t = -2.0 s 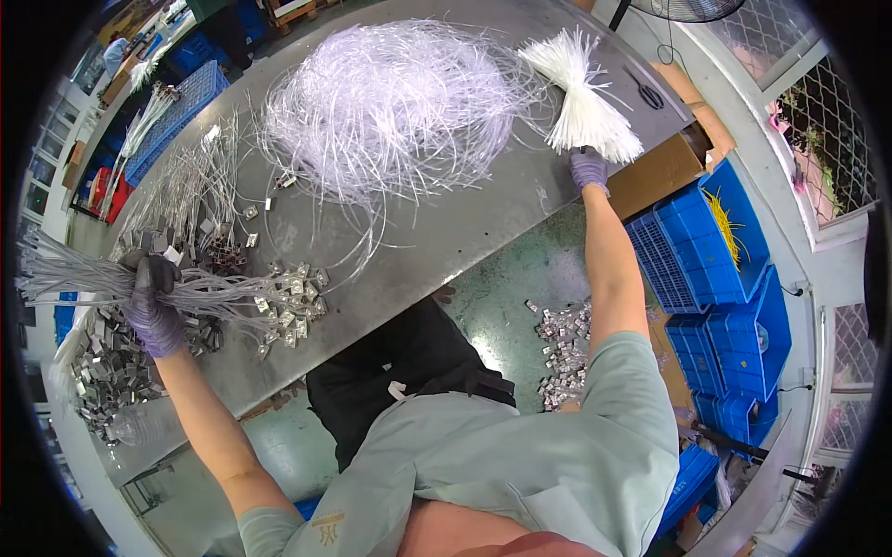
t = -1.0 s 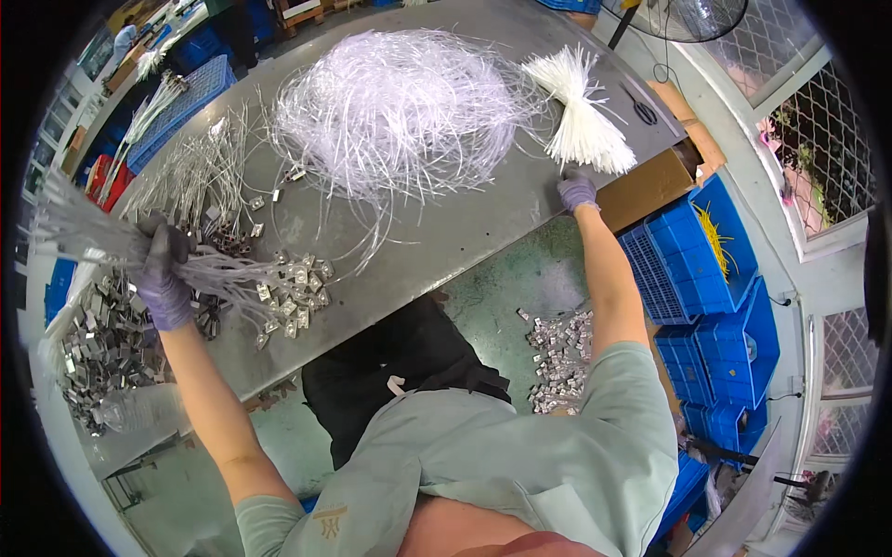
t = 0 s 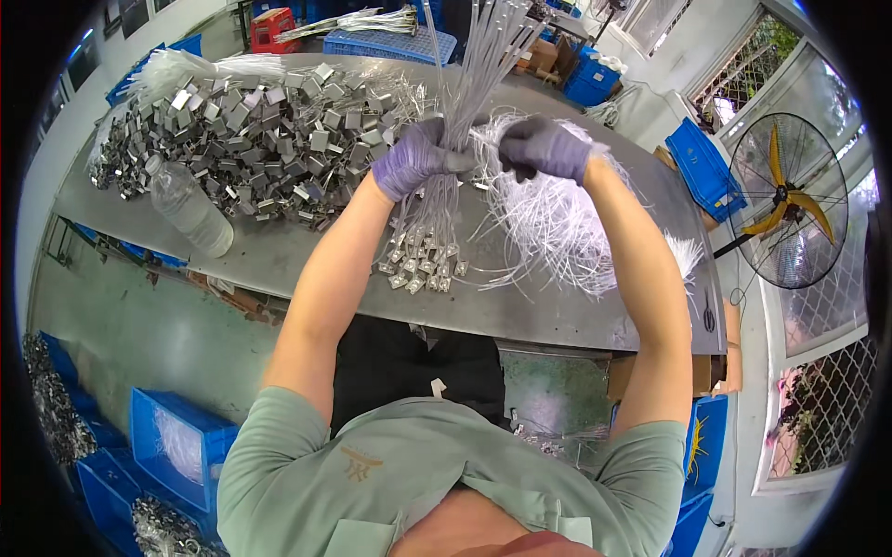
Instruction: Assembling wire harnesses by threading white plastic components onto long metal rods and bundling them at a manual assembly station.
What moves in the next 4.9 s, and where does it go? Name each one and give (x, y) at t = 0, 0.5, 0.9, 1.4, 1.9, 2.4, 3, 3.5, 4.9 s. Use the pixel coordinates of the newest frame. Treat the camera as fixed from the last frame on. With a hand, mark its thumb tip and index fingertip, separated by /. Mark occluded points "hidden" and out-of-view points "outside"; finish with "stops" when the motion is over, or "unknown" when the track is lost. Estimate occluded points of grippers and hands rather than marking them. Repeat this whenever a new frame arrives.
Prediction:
bundle of sleeved wires with metal ends: (449, 150) (453, 153) (437, 190) (452, 146) (457, 148) (452, 142) (455, 168) (448, 152) (444, 147)
white plastic tie: hidden (501, 178) (382, 157) (396, 147) (402, 140) (450, 155) (463, 175) (427, 151) (422, 184)
left hand: (473, 164)/(476, 139) (479, 176)/(473, 144) (473, 161)/(467, 128) (437, 137)/(468, 148) (441, 132)/(465, 152) (402, 131)/(436, 143) (461, 162)/(459, 142) (444, 150)/(431, 126) (388, 121)/(408, 143)
right hand: (507, 154)/(507, 161) (602, 257)/(600, 259) (398, 127)/(390, 115) (581, 72)/(545, 80) (439, 121)/(436, 136) (449, 134)/(446, 134) (474, 146)/(443, 127) (457, 156)/(450, 134) (426, 204)/(422, 192)

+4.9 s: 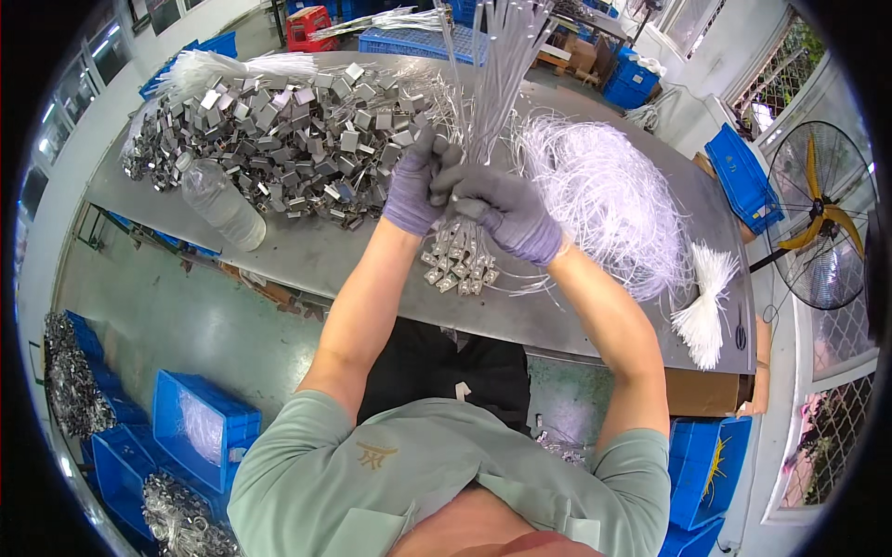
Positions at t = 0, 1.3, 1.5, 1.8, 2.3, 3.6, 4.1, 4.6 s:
bundle of sleeved wires with metal ends: (477, 150) (493, 154) (485, 158) (478, 151) (498, 147) (626, 324) (685, 412) (601, 424)
white plastic tie: (454, 188) (503, 159) (488, 167) (480, 160) (480, 143) hidden (674, 401) hidden
left hand: (421, 123)/(441, 145) (496, 175)/(495, 165) (479, 169)/(473, 157) (480, 170)/(472, 146) (488, 149)/(470, 135) (460, 234)/(460, 228) (487, 301)/(488, 298) (434, 312)/(434, 310)
right hand: (456, 209)/(453, 197) (524, 166)/(514, 147) (530, 197)/(530, 190) (533, 181)/(528, 153) (497, 149)/(483, 127) (688, 216)/(691, 210) (702, 393)/(711, 395) (617, 427)/(616, 431)

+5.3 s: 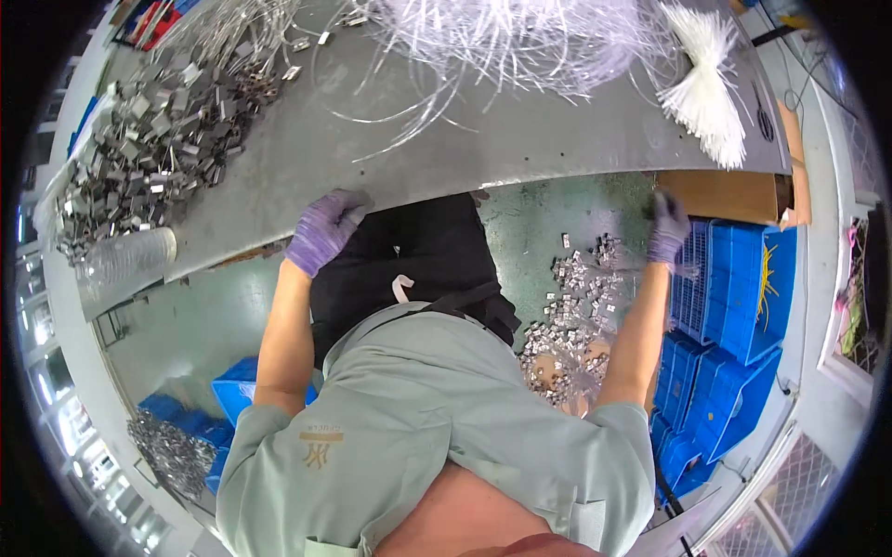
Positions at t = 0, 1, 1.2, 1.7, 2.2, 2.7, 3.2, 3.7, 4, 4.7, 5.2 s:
handful of clear plastic tubes: (429, 109) (436, 113) (436, 108) (487, 135) (568, 137) (524, 96) hidden hidden hidden hidden hidden
left hand: (359, 211)/(358, 201) (425, 148)/(418, 147) (430, 159)/(424, 153) (448, 122)/(455, 77) (447, 105)/(468, 80) (414, 88)/(429, 52) (358, 32)/(369, 14) (321, 102)/(313, 98) (294, 105)/(293, 86) (311, 86)/(301, 102) (309, 87)/(300, 91)
right hand: (655, 195)/(658, 189) (430, 153)/(427, 165) (426, 141)/(419, 151) (494, 185)/(491, 187) (687, 285)/(664, 267) (551, 64)/(542, 67) (506, 111)/(500, 114) (507, 107)/(504, 109) stops

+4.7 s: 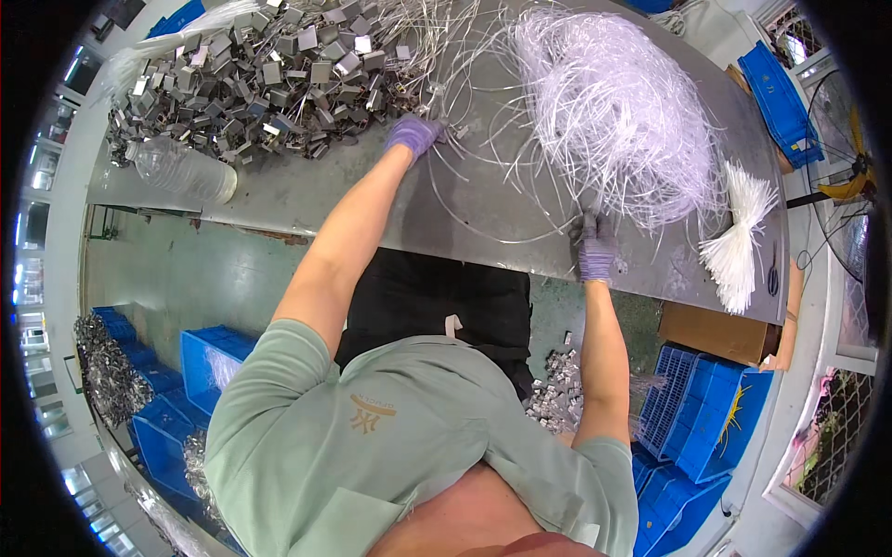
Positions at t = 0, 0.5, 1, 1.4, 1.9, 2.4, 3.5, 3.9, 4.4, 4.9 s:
handful of clear plastic tubes: hidden hidden hidden hidden hidden hidden (459, 127) (455, 126) (471, 105) (483, 94)
wire with metal end block: hidden hidden hidden hidden hidden (440, 101) (427, 143) (370, 183) (348, 233) (360, 224)
left hand: (445, 121)/(423, 128) (438, 119)/(424, 117) (405, 114)/(400, 113) (523, 58)/(512, 53) (441, 121)/(431, 112) (421, 135)/(422, 123) (400, 174)/(393, 157) (318, 254)/(320, 270) (295, 336)/(293, 352) (295, 321)/(294, 338)
right hand: (588, 214)/(585, 214) (587, 215)/(587, 215) (587, 214)/(582, 215) (587, 214)/(584, 212) (587, 213)/(583, 210) (604, 191)/(601, 192) (411, 171)/(413, 172) (393, 154)/(391, 157) (422, 121)/(426, 121) (441, 106)/(441, 107)

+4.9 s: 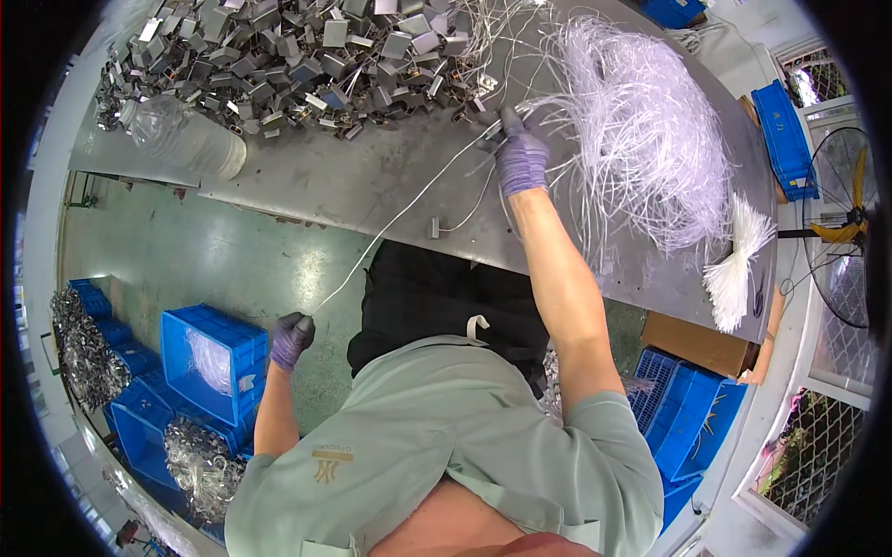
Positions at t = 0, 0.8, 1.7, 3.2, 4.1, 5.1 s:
handful of clear plastic tubes: (551, 104) (580, 91) (535, 122) (564, 100) (548, 122) (563, 124)
wire with metal end block: (397, 219) (465, 172) (513, 140) hidden hidden hidden
wire with metal end block: (481, 198) (481, 198) (469, 220) (408, 214) (437, 204) (533, 148)
left hand: (306, 316)/(302, 333) (387, 253)/(377, 278) (467, 195)/(455, 187) (306, 325)/(311, 320) (381, 270)/(387, 269) (476, 176)/(467, 154)
right hand: (507, 108)/(501, 107) (530, 108)/(525, 107) (488, 165)/(488, 166) (529, 106)/(523, 102) (483, 133)/(478, 133) (520, 150)/(522, 151)

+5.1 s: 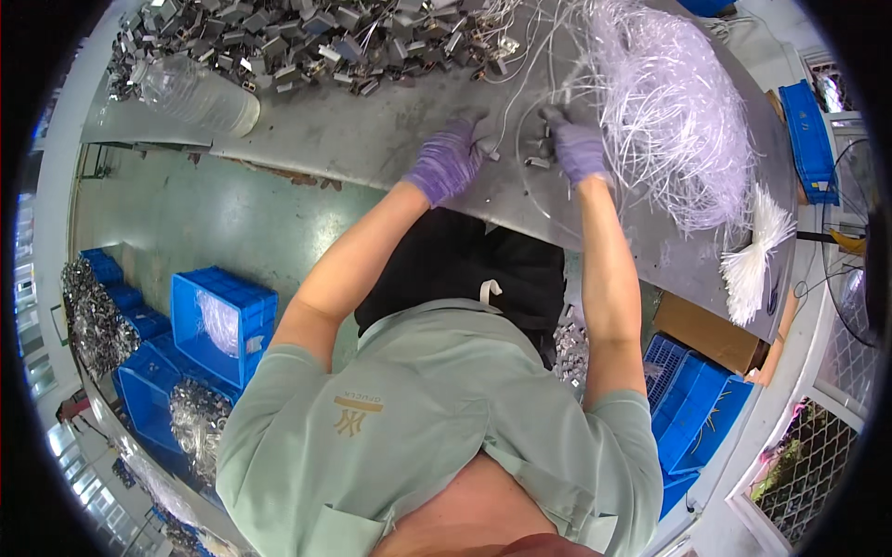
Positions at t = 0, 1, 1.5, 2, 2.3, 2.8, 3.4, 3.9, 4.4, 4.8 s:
handful of clear plastic tubes: (583, 86) (553, 81) (560, 70) (582, 68) (576, 61) (571, 85) (539, 73) (518, 76) (533, 96) (525, 108)
wire with metal end block: (516, 95) (481, 102) (417, 184) (424, 152) (429, 162) (446, 148) (446, 146) (442, 155) (456, 150) (462, 152)
left hand: (491, 134)/(482, 112) (431, 177)/(426, 169) (324, 298)/(333, 300) (305, 289)/(306, 266) (315, 279)/(324, 255) (360, 240)/(379, 213) (387, 245)/(409, 213) (405, 231)/(428, 211) (406, 213)/(415, 183) (407, 186)/(427, 175)
right hand: (537, 110)/(540, 112) (484, 127)/(476, 129) (492, 96)/(498, 97) (546, 66)/(538, 66) (525, 75)/(515, 75) (500, 101)/(492, 99) (449, 146)/(447, 147) (445, 138)/(446, 147) (436, 165)/(439, 181) (427, 189)/(427, 187)

